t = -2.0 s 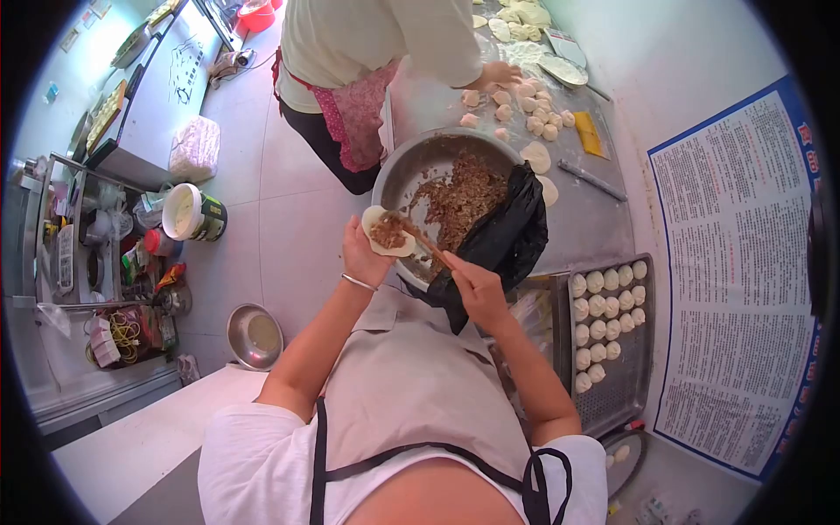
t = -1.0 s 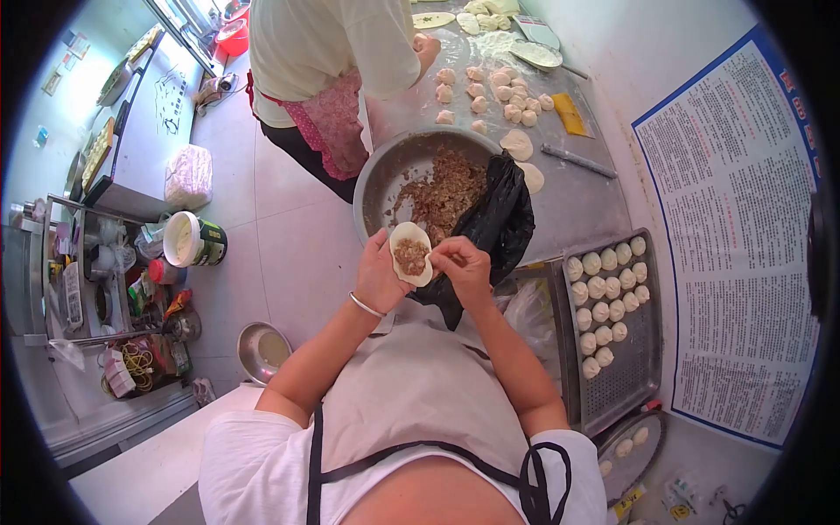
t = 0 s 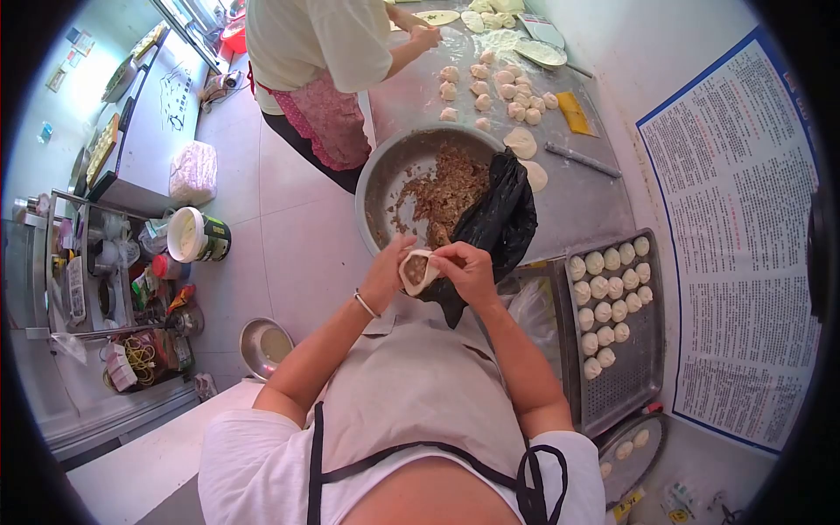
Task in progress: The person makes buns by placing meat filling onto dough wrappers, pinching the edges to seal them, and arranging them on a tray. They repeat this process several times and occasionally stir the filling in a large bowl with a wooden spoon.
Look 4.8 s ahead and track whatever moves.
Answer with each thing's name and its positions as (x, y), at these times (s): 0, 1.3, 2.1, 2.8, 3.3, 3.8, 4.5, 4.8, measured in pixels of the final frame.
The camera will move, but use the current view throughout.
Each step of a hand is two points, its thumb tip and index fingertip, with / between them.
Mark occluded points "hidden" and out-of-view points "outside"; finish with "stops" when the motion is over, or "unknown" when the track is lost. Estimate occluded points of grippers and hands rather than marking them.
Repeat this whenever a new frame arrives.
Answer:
dough wrapper / filled bun: (417, 270) (411, 260) (417, 257) (410, 268) (428, 267) (507, 290) (634, 322) (635, 322)
left hand: (404, 242)/(422, 241) (409, 255)/(424, 249) (401, 234)/(417, 227) (393, 241)/(417, 236) (407, 240)/(437, 247) (501, 235)/(528, 262) (525, 234)/(533, 240) (488, 225)/(501, 228)
right hand: (433, 259)/(436, 255) (421, 269)/(423, 256) (426, 247)/(426, 244) (416, 266)/(417, 257) (436, 276)/(438, 264) (504, 307)/(521, 274) (628, 322)/(641, 319) (622, 241)/(629, 231)

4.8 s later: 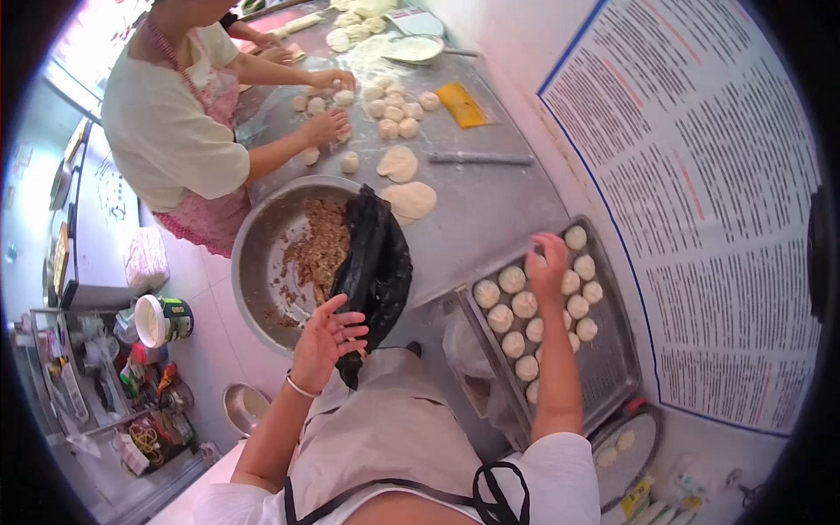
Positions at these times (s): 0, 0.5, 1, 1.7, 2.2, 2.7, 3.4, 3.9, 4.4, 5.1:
wooden spoon: (321, 325) (321, 325) (321, 325) (298, 306) (300, 298) (296, 342) (282, 342) (314, 324) (312, 318) (308, 310)
dough wrapper / filled bun: (411, 199) (402, 194) (440, 171) (224, 317) (257, 351) (257, 350) (252, 329) (234, 331) (257, 348) (282, 367)
left hand: (315, 308)/(343, 299) (253, 335)/(274, 321) (289, 282)/(315, 278) (212, 313)/(220, 298) (240, 344)/(254, 333) (239, 342)/(254, 331) (223, 316)/(244, 299) (208, 321)/(231, 306) (236, 331)/(256, 325) (263, 332)/(293, 341)
right hand: (531, 254)/(537, 239) (403, 210)/(403, 197) (452, 167)/(448, 158) (328, 315)/(320, 302) (329, 307)/(319, 294) (317, 350)/(314, 342) (317, 368)/(293, 352) (336, 338)/(318, 323) (271, 338)/(269, 333) (281, 350)/(279, 343)

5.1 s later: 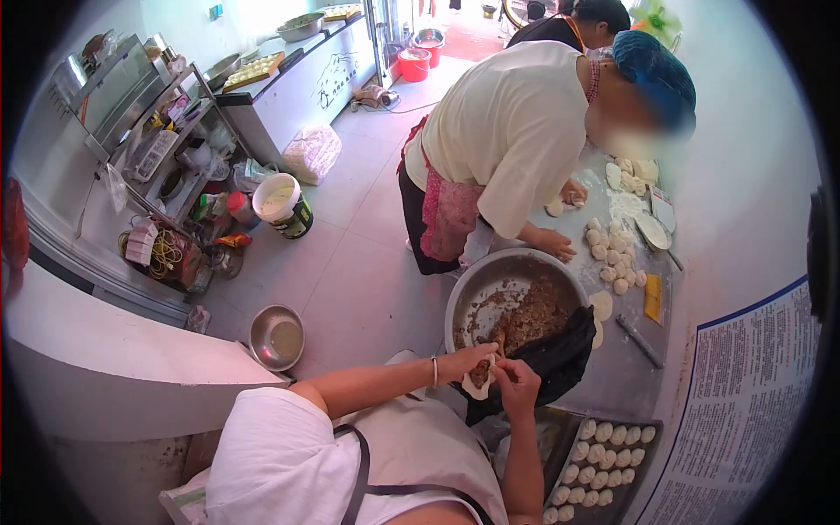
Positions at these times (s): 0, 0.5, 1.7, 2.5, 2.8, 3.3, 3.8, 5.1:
dough wrapper / filled bun: (479, 377) (480, 356) (479, 363) (481, 360) (474, 361) (490, 366) (538, 414) hidden
left hand: (496, 344)/(501, 366) (473, 331)/(495, 345) (471, 338)/(490, 350) (475, 330)/(496, 339) (474, 334)/(490, 340) (499, 335)/(505, 358) (564, 374)/(558, 414) (529, 358)/(538, 360)
right hand: (496, 367)/(500, 362) (498, 361)/(506, 358) (484, 367)/(489, 358) (490, 361)/(494, 359) (479, 363)/(482, 360) (492, 381)/(501, 366) (540, 430)/(567, 407) (603, 345)/(614, 338)

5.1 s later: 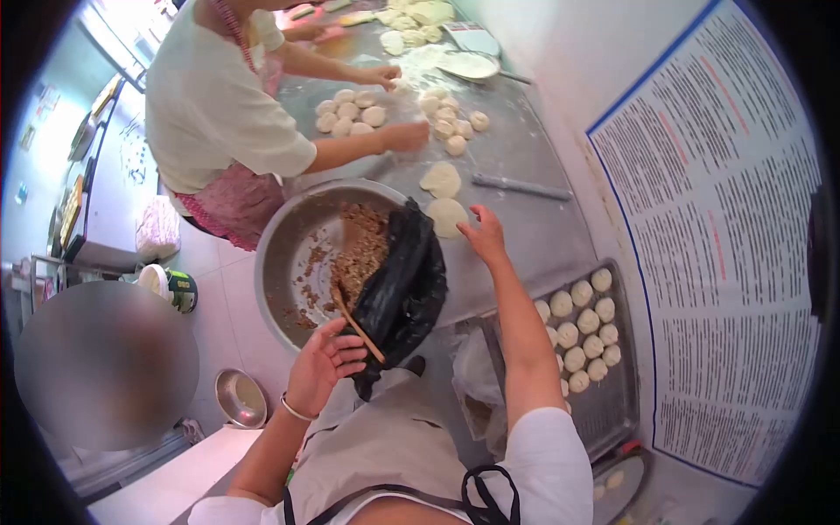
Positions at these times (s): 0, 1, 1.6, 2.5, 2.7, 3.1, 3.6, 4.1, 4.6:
wooden spoon: (356, 324) (342, 323) (326, 289) (290, 342) (302, 343) (292, 354) (275, 345) (268, 371) (313, 332)
dough wrapper / filled bun: (446, 218) (312, 303) (313, 334) (299, 333) (292, 330) (295, 332) (298, 298) (310, 295) (298, 293)
left hand: (317, 333)/(342, 322) (263, 305)/(271, 293) (264, 336)/(271, 325) (258, 334)/(268, 323) (255, 331)/(265, 320) (260, 334)/(270, 323) (242, 304)/(261, 290) (242, 303)/(271, 285) (232, 301)/(255, 289)
right hand: (462, 226)/(473, 209) (371, 361)/(370, 342) (351, 310)/(341, 293) (325, 355)/(317, 338) (335, 355)/(332, 345) (336, 365)/(322, 350) (327, 357)/(320, 342) (343, 383)/(321, 364) (376, 337)/(358, 319)

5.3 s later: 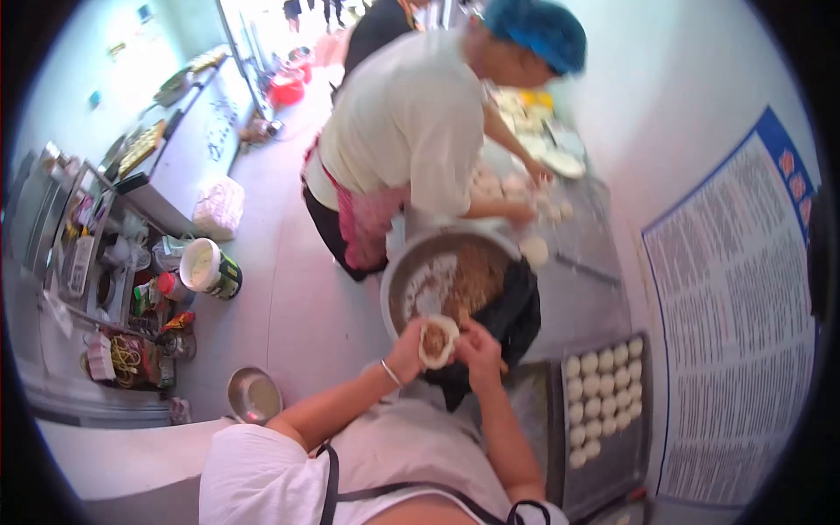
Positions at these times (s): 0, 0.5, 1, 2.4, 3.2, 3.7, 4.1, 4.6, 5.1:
dough wrapper / filled bun: (437, 340) (434, 355) (431, 334) (433, 347) (432, 350) (445, 349) (476, 364) (629, 426) (611, 441)
left hand: (430, 320)/(450, 329) (436, 323)/(451, 340) (414, 315)/(441, 318) (419, 320)/(441, 328) (425, 325)/(443, 329) (438, 324)/(454, 334) (476, 320)/(497, 347) (535, 343)/(537, 349) (531, 338)/(534, 342)
right hand: (459, 339)/(459, 330) (449, 347)/(451, 342) (448, 338)/(453, 336) (442, 344)/(444, 339) (438, 348)/(440, 343) (450, 358)/(452, 346) (478, 375)/(494, 348) (623, 425)/(636, 419) (616, 432)/(630, 429)

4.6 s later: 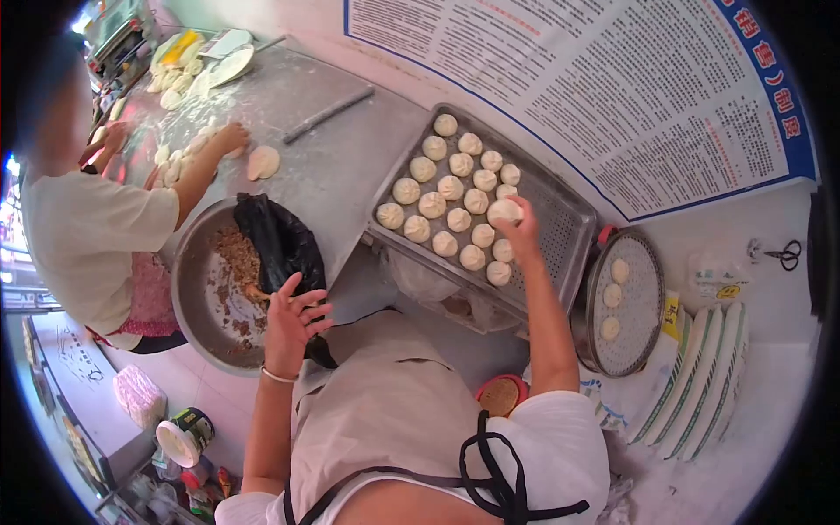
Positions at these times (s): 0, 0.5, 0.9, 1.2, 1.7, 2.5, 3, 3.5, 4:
wooden spoon: (261, 294) (261, 294) (261, 294) (261, 294) (261, 294) (276, 297) (284, 299) stops
dough wrapper / filled bun: (505, 214) (514, 232) stops
flat dough wrapper: (264, 163) (264, 163) (264, 163) (261, 165) (220, 241) (188, 366) (200, 396) (204, 413) (176, 415)
left hand: (273, 291)/(299, 276) (274, 283)/(294, 271) (232, 330)/(246, 313) (220, 375)/(231, 357) (188, 299)/(202, 275) (194, 362)/(188, 342) (195, 398)/(188, 381) (208, 421)/(194, 400) (179, 423)/(167, 402)
right hand: (497, 220)/(508, 199) (509, 217)/(522, 201) (294, 176)/(297, 165) (264, 166)/(276, 150) (219, 228)/(210, 215) (202, 381)/(180, 353) (322, 355)/(296, 323) (321, 343)/(296, 322) (311, 345)/(293, 323)

